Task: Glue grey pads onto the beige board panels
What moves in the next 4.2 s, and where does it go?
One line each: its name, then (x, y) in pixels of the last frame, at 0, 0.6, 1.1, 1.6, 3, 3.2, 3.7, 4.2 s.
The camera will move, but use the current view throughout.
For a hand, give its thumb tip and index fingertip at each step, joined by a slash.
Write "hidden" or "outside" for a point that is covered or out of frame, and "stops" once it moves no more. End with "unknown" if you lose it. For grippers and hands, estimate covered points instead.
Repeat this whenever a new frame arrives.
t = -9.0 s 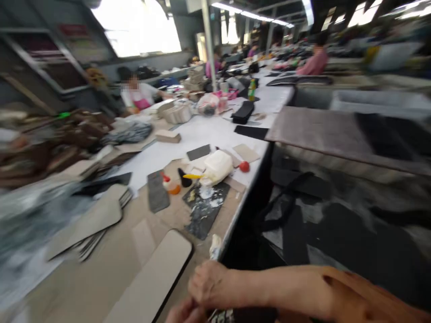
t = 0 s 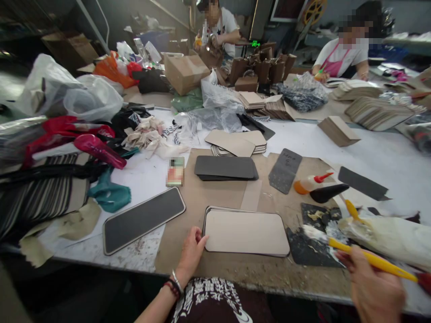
yellow-handled glue brush: (357, 254) (264, 227) (225, 243) (258, 261) (220, 228) (237, 233) (281, 243) (224, 256)
left hand: (206, 236)/(202, 235) (206, 247)/(210, 244) (205, 246)/(210, 240) stops
right hand: (349, 250)/(347, 249) (264, 226)/(267, 226) (226, 245)/(225, 242) (254, 259)/(257, 257) (218, 230)/(214, 225) (239, 235)/(238, 231) (277, 244)/(277, 242) (224, 260)/(220, 254)

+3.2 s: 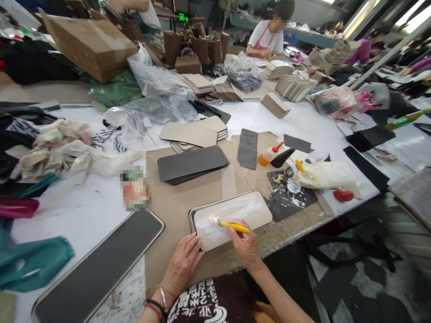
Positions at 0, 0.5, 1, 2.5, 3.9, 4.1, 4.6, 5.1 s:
yellow-handled glue brush: (230, 225) (266, 214) (225, 255) (263, 202) (200, 170) (195, 170) (193, 164) (194, 153)
grey pad: (193, 162) (193, 162) (193, 162) (193, 162) (194, 158) (193, 156) (193, 156) (193, 151)
left hand: (201, 252)/(203, 243) (201, 252)/(203, 243) (201, 252)/(203, 244) (198, 250)/(203, 242) (163, 164)/(161, 168) (157, 160)/(162, 166) (178, 156)/(178, 159) (178, 159)/(179, 161)
right hand: (232, 226)/(229, 223) (264, 217)/(263, 215) (227, 258)/(221, 255) (264, 203)/(262, 201) (191, 172)/(188, 165) (186, 168)/(185, 171) (186, 166)/(189, 168) (185, 158)/(190, 161)

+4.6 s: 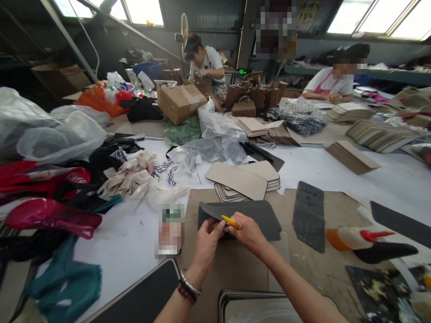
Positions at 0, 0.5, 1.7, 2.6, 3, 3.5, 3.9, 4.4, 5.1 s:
yellow-handled glue brush: (237, 226) (242, 216) outside outside outside outside outside outside outside
grey pad: (238, 216) (240, 211) outside outside outside outside outside outside outside
beige board panel: (276, 312) (276, 312) (276, 312) (276, 312) (276, 312) (276, 312) (276, 312) outside outside
left hand: (224, 220)/(222, 217) (223, 222)/(222, 220) outside outside outside outside outside outside outside
right hand: (228, 227)/(231, 231) (231, 220)/(235, 224) outside outside outside outside outside outside outside

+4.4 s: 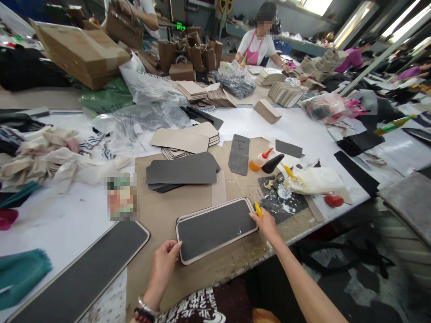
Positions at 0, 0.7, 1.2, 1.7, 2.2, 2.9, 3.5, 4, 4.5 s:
yellow-handled glue brush: (260, 213) (260, 213) (256, 212) (260, 213) (259, 214) (205, 213) (148, 213) (189, 209) (235, 212)
grey pad: (217, 230) (219, 229) (210, 232) (207, 230) (212, 232) (224, 226) (111, 261) (96, 276) (88, 278)
beige board panel: (217, 231) (218, 231) (212, 233) (211, 232) (213, 233) (222, 228) (105, 267) (94, 279) (88, 280)
left hand: (184, 239)/(181, 247) (184, 239)/(179, 247) (182, 242)/(177, 246) (183, 245)/(175, 244) (184, 240)/(179, 243) (172, 243)/(172, 250) outside (111, 282)/(112, 275) (189, 258)/(195, 248)

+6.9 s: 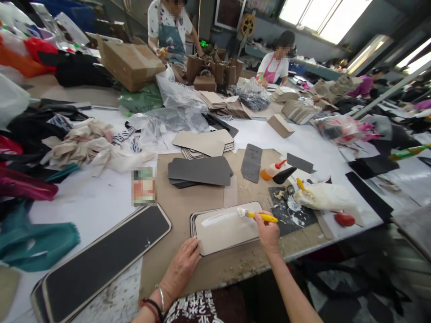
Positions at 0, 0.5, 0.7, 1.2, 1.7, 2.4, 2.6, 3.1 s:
yellow-handled glue brush: (257, 215) (215, 247) (253, 241) (277, 238) (262, 233) (260, 236) (229, 230) (273, 215)
right hand: (258, 213)/(258, 215) (217, 246)/(213, 247) (253, 240)/(252, 239) (275, 237)/(275, 237) (261, 235)/(259, 232) (256, 237)/(256, 236) (230, 230)/(227, 230) (271, 212)/(272, 214)

